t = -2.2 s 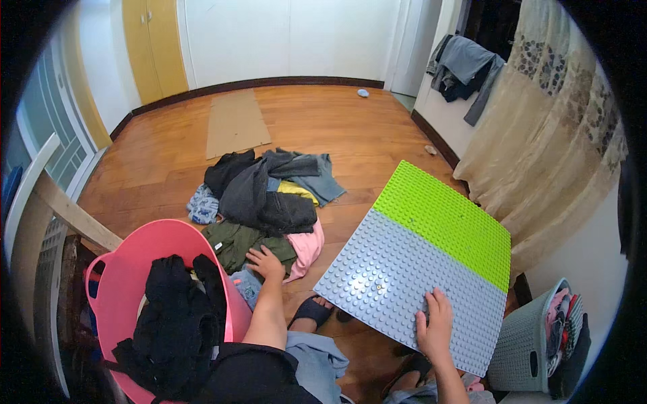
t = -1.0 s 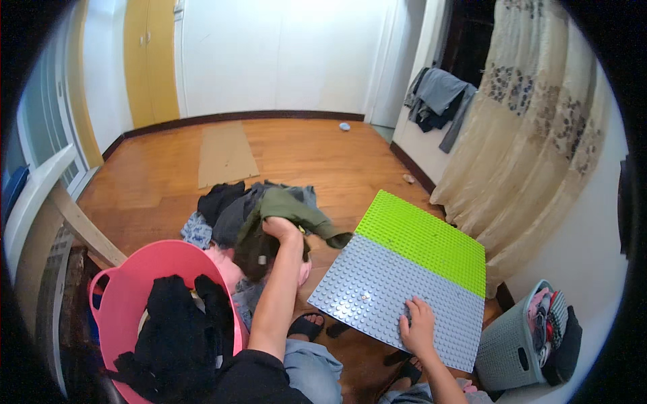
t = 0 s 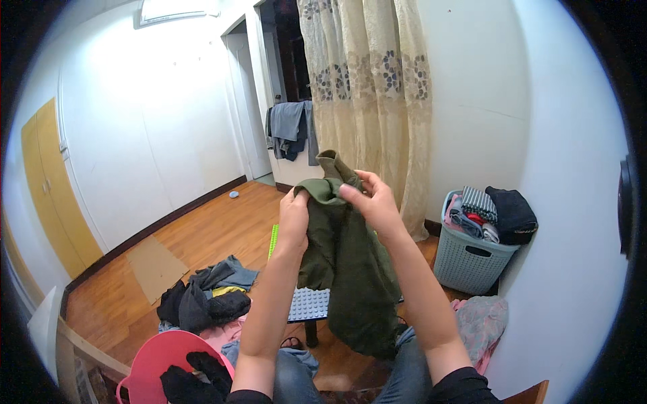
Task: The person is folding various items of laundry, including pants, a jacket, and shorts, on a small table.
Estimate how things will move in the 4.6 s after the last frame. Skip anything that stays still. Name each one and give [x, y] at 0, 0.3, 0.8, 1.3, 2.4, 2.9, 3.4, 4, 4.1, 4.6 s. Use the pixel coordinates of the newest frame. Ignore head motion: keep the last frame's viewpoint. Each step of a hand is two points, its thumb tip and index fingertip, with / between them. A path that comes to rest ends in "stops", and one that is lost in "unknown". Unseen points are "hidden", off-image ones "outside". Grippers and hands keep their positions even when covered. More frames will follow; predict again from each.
olive green jacket: [347, 258] [338, 248] [329, 220] [335, 254] [339, 271] [337, 270] [339, 274] [344, 280] [343, 281] [337, 278]
left hand: [307, 185]/[319, 181] [285, 170]/[295, 161] [221, 185]/[219, 186] [162, 203]/[163, 190] [325, 273]/[319, 259] [307, 270]/[303, 257] [257, 262]/[259, 261] [265, 278]/[274, 284] [261, 276]/[270, 280] [247, 239]/[247, 236]
right hand: [349, 183]/[353, 173] [337, 206]/[334, 195] [425, 155]/[425, 152] [497, 154]/[508, 157] [352, 260]/[359, 247] [362, 262]/[365, 252] [392, 257]/[394, 249] [420, 267]/[421, 272] [418, 269]/[419, 273] [417, 276]/[414, 281]

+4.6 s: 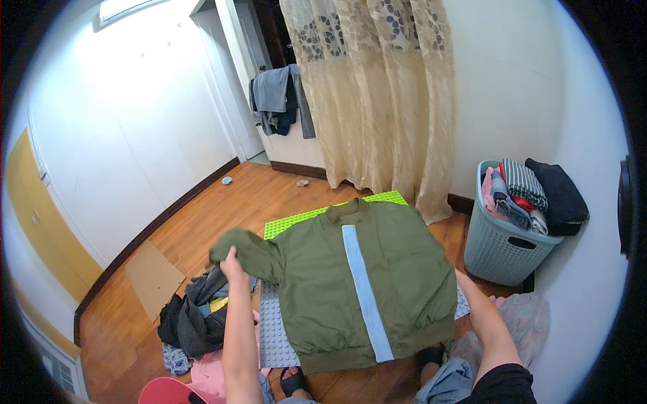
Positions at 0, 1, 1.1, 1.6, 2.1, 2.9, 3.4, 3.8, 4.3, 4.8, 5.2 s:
olive green jacket: [354, 283] [368, 284] [367, 282] [369, 284] [364, 282] [366, 283] [368, 283] [366, 292] [371, 317] [371, 319] [370, 324]
left hand: [237, 246]/[238, 241] [324, 252]/[319, 238] [318, 252]/[311, 238] [318, 255]/[312, 241] [318, 249]/[306, 240] [337, 320]/[335, 296] [310, 359]/[331, 344] [306, 366]/[322, 347] [262, 313]/[268, 302] [268, 324]/[281, 313] [260, 344]/[261, 337]
right hand: [447, 266]/[443, 271] [438, 250]/[430, 254] [438, 252]/[431, 254] [411, 218]/[414, 212] [382, 252]/[381, 244] [410, 300]/[407, 281] [451, 325]/[440, 315] [466, 313]/[456, 306] [487, 252]/[479, 246] [479, 277]/[470, 273] [503, 294]/[506, 287]

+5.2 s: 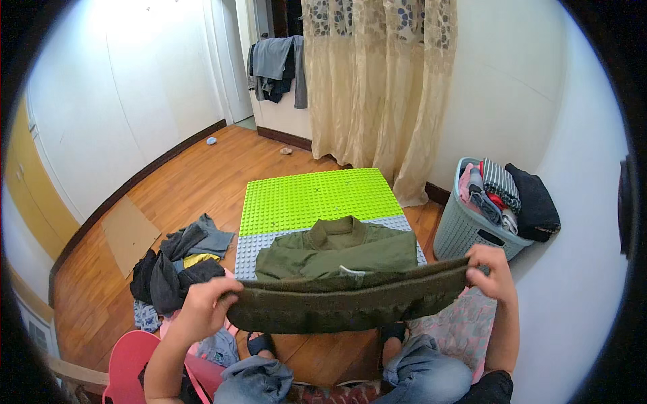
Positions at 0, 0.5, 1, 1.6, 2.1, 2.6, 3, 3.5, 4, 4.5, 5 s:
olive green jacket: [342, 280] [335, 258] [338, 245] [341, 267] [336, 264] [332, 267] [342, 257] [320, 263] [327, 259] [330, 257] [339, 251]
left hand: [234, 294]/[236, 286] [263, 227]/[261, 224] [266, 194]/[264, 190] [337, 250]/[332, 228] [357, 280]/[346, 256] [356, 302]/[353, 272] [374, 302]/[371, 271] [387, 307]/[381, 280] [375, 309]/[369, 284] [369, 307]/[364, 284] [374, 305]/[376, 285]
right hand: [468, 272]/[471, 267] [396, 212]/[399, 211] [428, 195]/[426, 195] [384, 232]/[399, 219] [403, 255]/[420, 251] [408, 245]/[407, 246] [399, 195]/[405, 187] [290, 240]/[299, 225] [289, 266]/[291, 238] [284, 273]/[280, 250] [294, 273]/[290, 255]

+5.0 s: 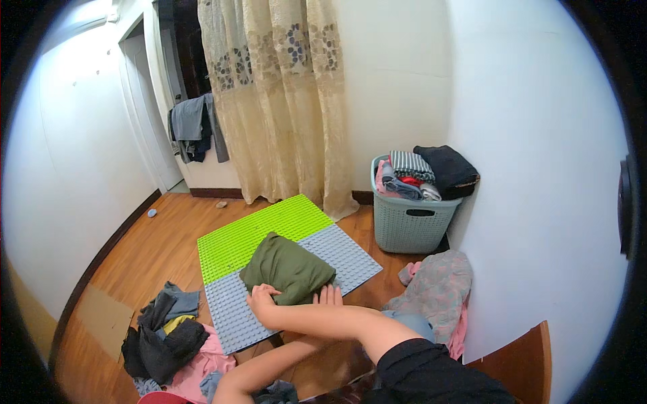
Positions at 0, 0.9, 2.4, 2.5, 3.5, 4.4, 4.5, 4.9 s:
olive green jacket: [287, 269] [406, 140] [401, 161] [406, 160] stops
black jeans: [165, 348] [165, 348] [165, 348] [165, 348] [167, 351] [155, 302] [170, 335] [213, 166]
left hand: [339, 306]/[332, 288] [312, 322]/[308, 304] [330, 322]/[326, 300] [336, 316]/[329, 295] [195, 357]/[195, 360] [162, 145]/[162, 134] [178, 133]/[185, 122] [43, 84]/[62, 72]
right hand: [262, 305]/[253, 291] [429, 143]/[427, 131] [404, 166]/[411, 162] [409, 167]/[414, 160] [285, 312]/[274, 306] [136, 105]/[134, 152] [153, 91]/[147, 140] outside

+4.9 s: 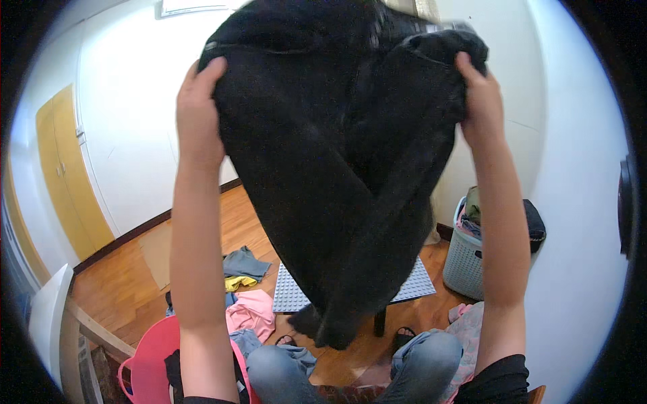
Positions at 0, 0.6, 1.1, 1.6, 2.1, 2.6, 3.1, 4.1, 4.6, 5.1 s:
black jeans: [339, 151] [344, 203] [339, 239] [340, 241] [341, 242] [343, 243] [339, 271] [352, 260] [353, 273] [355, 293]
left hand: [222, 62]/[231, 58] [292, 169]/[277, 168] [297, 275]/[285, 260] [277, 309]/[273, 319] [267, 315]/[271, 312] [282, 324]/[292, 299] [368, 348]/[357, 340] [369, 310]/[350, 270] [358, 329]/[358, 320] [315, 254]/[302, 248]
right hand: [458, 55]/[448, 55] [392, 151]/[409, 148] [375, 265]/[381, 254] [409, 280]/[407, 275] [434, 297]/[432, 297] [432, 266]/[420, 260] [341, 306]/[349, 298] [335, 376]/[331, 359] [377, 295]/[387, 299] [377, 253]/[393, 254]

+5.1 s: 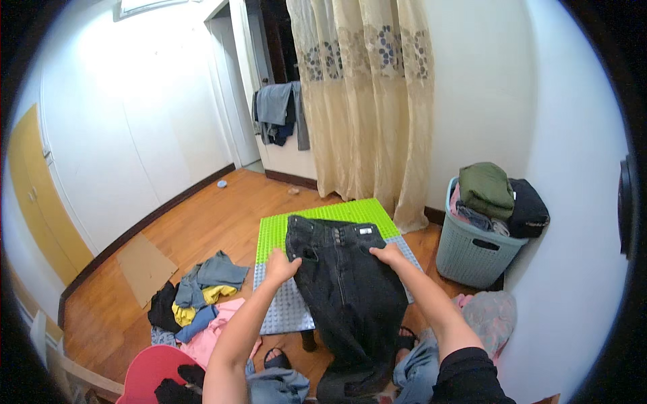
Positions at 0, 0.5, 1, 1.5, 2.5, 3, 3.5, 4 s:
black jeans: [349, 298] [357, 277] [309, 218] [330, 177] [337, 263] [337, 270] [341, 280] [352, 304]
left hand: [299, 260]/[285, 254] [327, 223]/[330, 211] [255, 151]/[259, 138] [206, 56]/[211, 56] [338, 307]/[339, 287] [321, 370]/[320, 356] [343, 349]/[341, 345] [347, 355]/[352, 334]
right hand: [370, 250]/[387, 249] [349, 210]/[350, 202] [354, 143]/[388, 105] [372, 46]/[393, 31] [343, 302]/[341, 284] [385, 358]/[383, 345] [367, 350]/[363, 340] [387, 337]/[369, 313]

